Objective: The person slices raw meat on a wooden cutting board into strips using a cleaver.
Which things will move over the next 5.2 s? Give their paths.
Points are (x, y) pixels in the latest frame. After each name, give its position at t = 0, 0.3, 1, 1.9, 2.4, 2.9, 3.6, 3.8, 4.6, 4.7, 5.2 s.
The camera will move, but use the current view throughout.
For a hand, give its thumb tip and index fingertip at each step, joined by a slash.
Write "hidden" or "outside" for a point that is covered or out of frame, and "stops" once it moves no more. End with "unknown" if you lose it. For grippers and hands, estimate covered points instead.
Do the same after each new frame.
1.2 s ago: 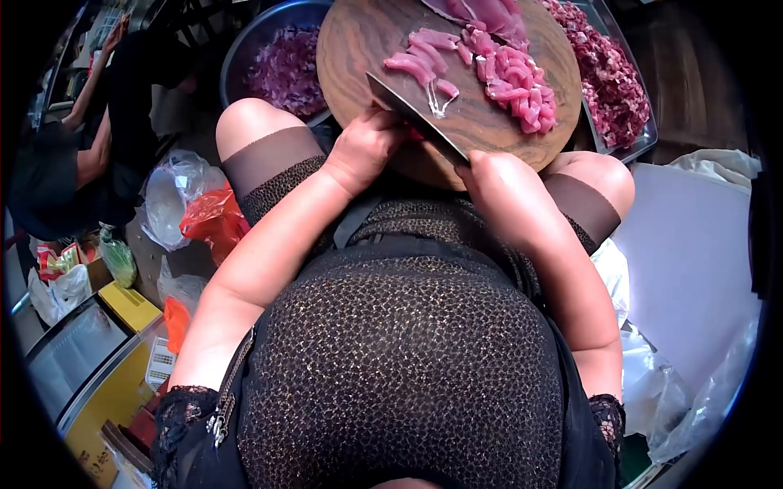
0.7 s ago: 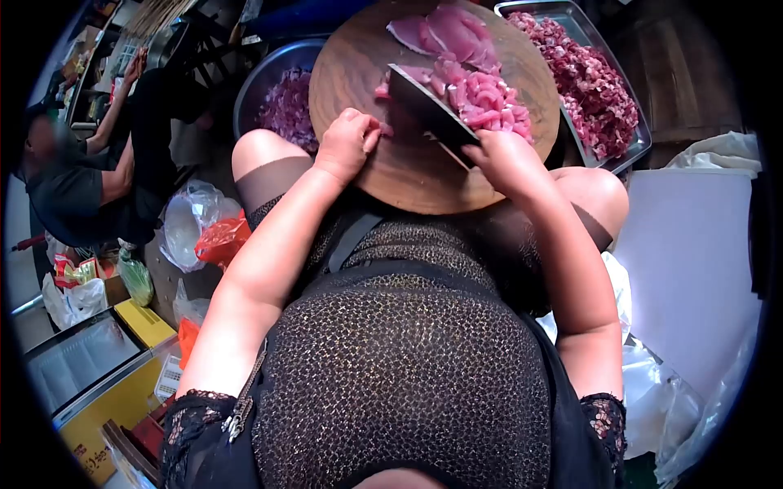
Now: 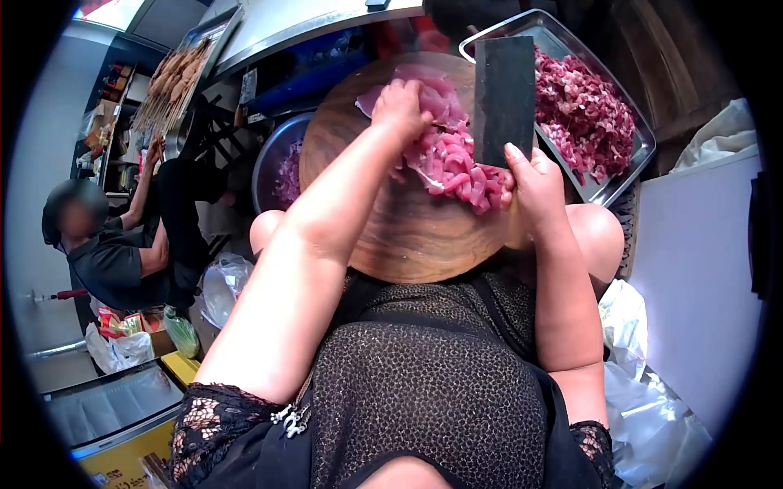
cleaver: (504, 104) (470, 129) (426, 188) (391, 206) (351, 209) (411, 250) (453, 215) (456, 214) (415, 202) (401, 196) (388, 205)
slice of raw meat: (425, 90) (372, 78) (361, 238) (359, 214) (353, 218) (362, 211) (376, 237) (375, 234) (360, 218) (364, 212) (360, 204)
left hand: (425, 108)/(418, 90) (358, 67)/(370, 56) (362, 202)/(360, 189) (345, 199)/(348, 189) (339, 188)/(341, 188) (340, 190)/(338, 185) (369, 252)/(374, 247) (374, 227)/(377, 216) (363, 218)/(362, 204) (371, 203)/(369, 190) (387, 218)/(387, 203)
right hand: (508, 145)/(507, 160) (482, 168)/(483, 177) (456, 215)/(466, 227) (429, 253)/(441, 263) (388, 244)/(403, 243) (455, 294)/(472, 300) (478, 259)/(490, 268) (478, 260)/(490, 264) (453, 254)/(461, 246) (440, 244)/(443, 232) (428, 238)/(428, 225)

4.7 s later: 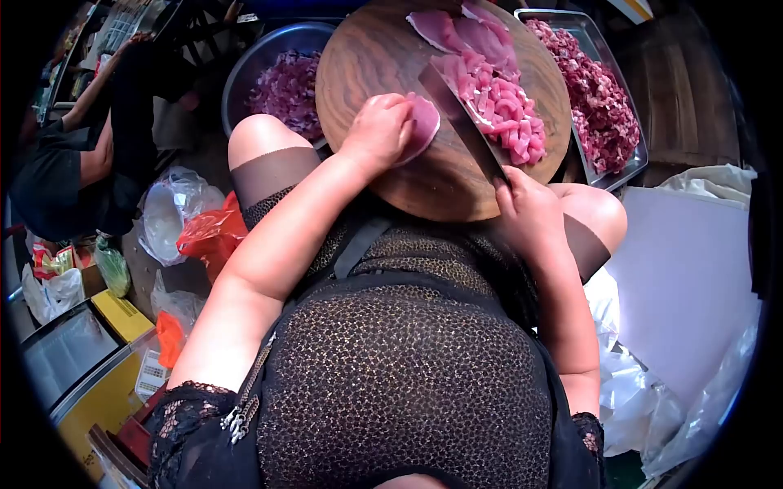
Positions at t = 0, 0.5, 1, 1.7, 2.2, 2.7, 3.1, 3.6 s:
cleaver: (465, 120) (439, 126) (421, 112) (429, 125) (445, 143) (425, 81) (398, 123) (423, 146)
slice of raw meat: (416, 125) (424, 119) (424, 122) (421, 127) (417, 129) (415, 132) (405, 138) (402, 138)
left hand: (413, 121)/(412, 105) (430, 141)/(435, 125) (426, 145)/(436, 121) (426, 144)/(436, 123) (420, 150)/(425, 129) (416, 149)/(421, 132) (416, 152)/(428, 132) (411, 158)/(418, 140)
right hand: (500, 182)/(501, 171) (482, 172)/(484, 160) (471, 157)/(472, 153) (479, 167)/(483, 164) (486, 180)/(491, 169) (465, 131)/(470, 127) (455, 165)/(459, 165) (472, 186)/(480, 185)

